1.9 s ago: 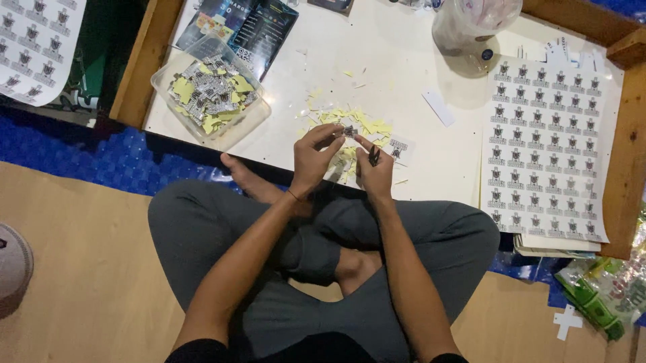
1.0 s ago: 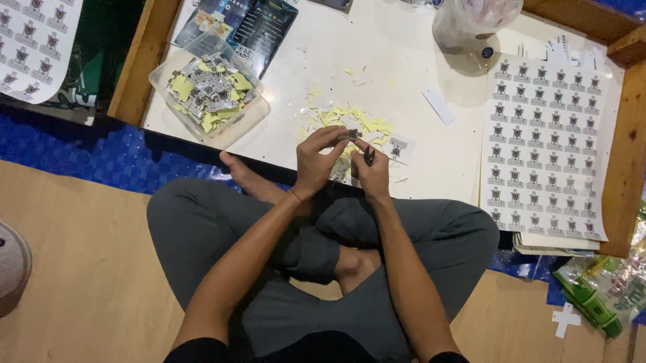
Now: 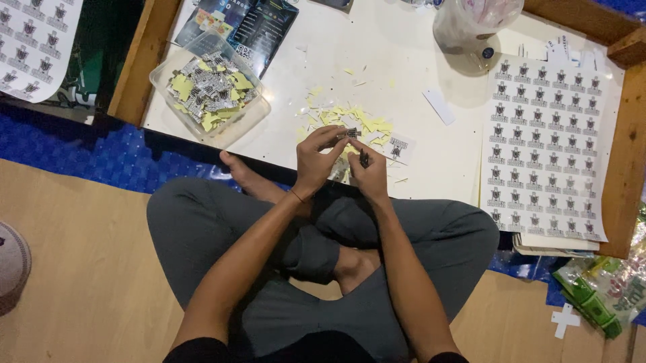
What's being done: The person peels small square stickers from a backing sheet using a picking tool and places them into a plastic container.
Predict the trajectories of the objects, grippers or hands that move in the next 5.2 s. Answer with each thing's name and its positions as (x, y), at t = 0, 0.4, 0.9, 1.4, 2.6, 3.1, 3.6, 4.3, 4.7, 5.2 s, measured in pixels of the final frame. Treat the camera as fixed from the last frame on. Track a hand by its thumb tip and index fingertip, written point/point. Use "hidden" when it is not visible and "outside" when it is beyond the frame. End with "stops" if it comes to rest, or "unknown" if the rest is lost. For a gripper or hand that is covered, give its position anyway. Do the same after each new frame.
small printed logo sticker: (350, 132) (352, 136) (351, 142) (338, 138) (346, 142) (348, 145) (348, 150) stops
small black snips (picking tool): (364, 159) (367, 157) (373, 153) (358, 152) (352, 158) (351, 158) hidden hidden hidden hidden
right hand: (350, 151)/(349, 136) (357, 150)/(355, 138) (356, 144)/(351, 146) (368, 137)/(345, 151) (362, 140)/(351, 164) stops

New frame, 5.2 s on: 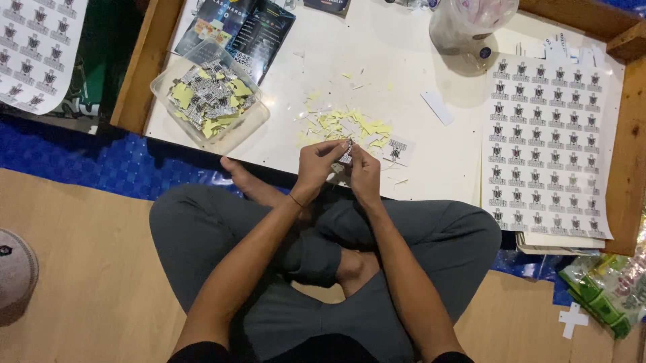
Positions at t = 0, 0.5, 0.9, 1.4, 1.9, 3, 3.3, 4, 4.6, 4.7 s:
small printed logo sticker: (345, 155) (344, 156) (337, 146) (336, 140) (337, 139) (338, 138) (340, 139) (349, 135) (343, 129) (344, 131)
small black snips (picking tool): hidden (367, 150) (365, 152) (362, 152) (348, 159) (345, 155) (366, 154) (366, 152) hidden hidden
left hand: (349, 143)/(347, 139) (348, 142)/(347, 140) (348, 147)/(342, 137) (342, 142)/(341, 150) (340, 138)/(343, 146) (341, 140)/(341, 150) (343, 143)/(341, 152) (348, 145)/(346, 142) stops
right hand: (355, 145)/(346, 168) (358, 142)/(353, 145) (349, 148)/(350, 148) (354, 147)/(346, 151) (354, 148)/(343, 163) (348, 144)/(339, 156) (351, 144)/(351, 144) (350, 146)/(351, 151) (348, 146)/(343, 160) (351, 146)/(346, 163)

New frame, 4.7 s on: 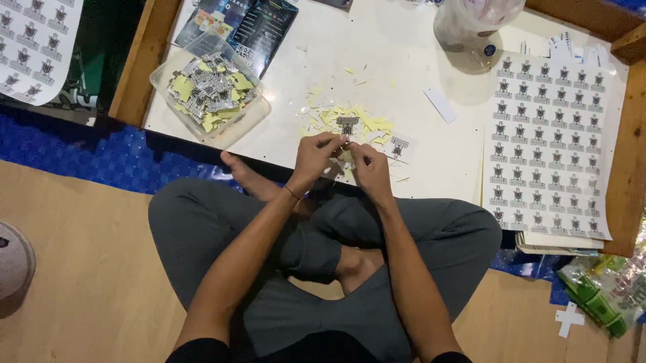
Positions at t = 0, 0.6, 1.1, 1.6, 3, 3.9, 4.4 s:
small black snips (picking tool): hidden hidden hidden hidden (365, 153) (354, 146) (354, 146)
right hand: (353, 142)/(348, 159) (350, 142)/(347, 159) (348, 146)/(349, 146) (354, 143)/(345, 148) (350, 148)/(350, 150) (359, 140)/(352, 162) (360, 141)/(351, 157)

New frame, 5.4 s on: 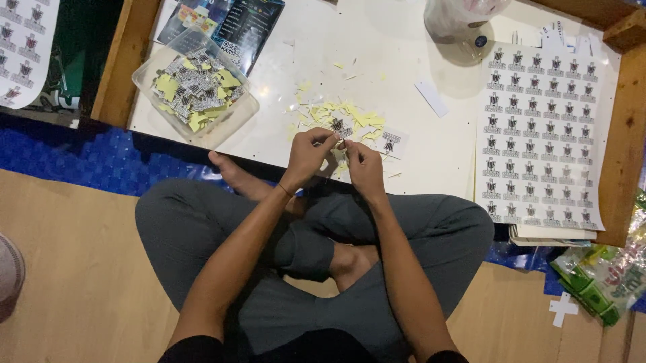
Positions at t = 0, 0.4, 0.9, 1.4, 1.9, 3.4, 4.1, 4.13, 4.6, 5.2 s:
right hand: (348, 141)/(339, 150) (347, 140)/(339, 148) (347, 141)/(339, 151) (348, 138)/(338, 152) (350, 140)/(338, 145) (353, 140)/(340, 151) (352, 141)/(341, 149) (351, 141)/(341, 149) (352, 140)/(343, 164) (355, 141)/(345, 161)

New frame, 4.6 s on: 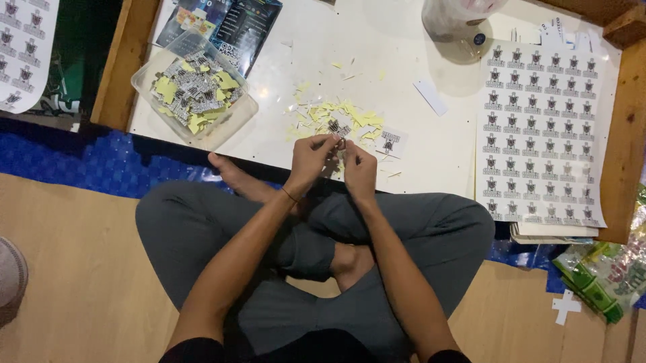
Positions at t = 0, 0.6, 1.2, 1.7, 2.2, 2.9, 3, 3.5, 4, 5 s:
small black snips (picking tool): (342, 146) (344, 147) (359, 147) (364, 145) (359, 148) (356, 151) (352, 151) (340, 147) stops
right hand: (351, 140)/(342, 163) (353, 141)/(343, 161) (347, 140)/(347, 146) (350, 138)/(347, 143) (350, 140)/(347, 147) (333, 147)/(336, 148) (340, 142)/(338, 151) (346, 139)/(336, 153) (345, 140)/(336, 154) (345, 138)/(342, 164)

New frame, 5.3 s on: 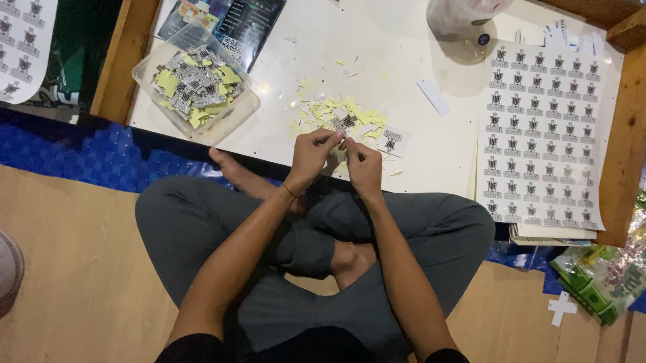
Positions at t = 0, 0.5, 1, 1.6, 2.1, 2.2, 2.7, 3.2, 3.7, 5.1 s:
small black snips (picking tool): (343, 146) (364, 144) (366, 145) (346, 144) hidden hidden hidden hidden (347, 144) (361, 148)
right hand: (351, 136)/(344, 161) (355, 135)/(350, 143) (352, 136)/(351, 144) (350, 139)/(345, 159) (349, 139)/(343, 151) (349, 137)/(343, 153) (349, 142)/(343, 154) (348, 140)/(342, 148) (353, 138)/(348, 162) (347, 142)/(349, 152)

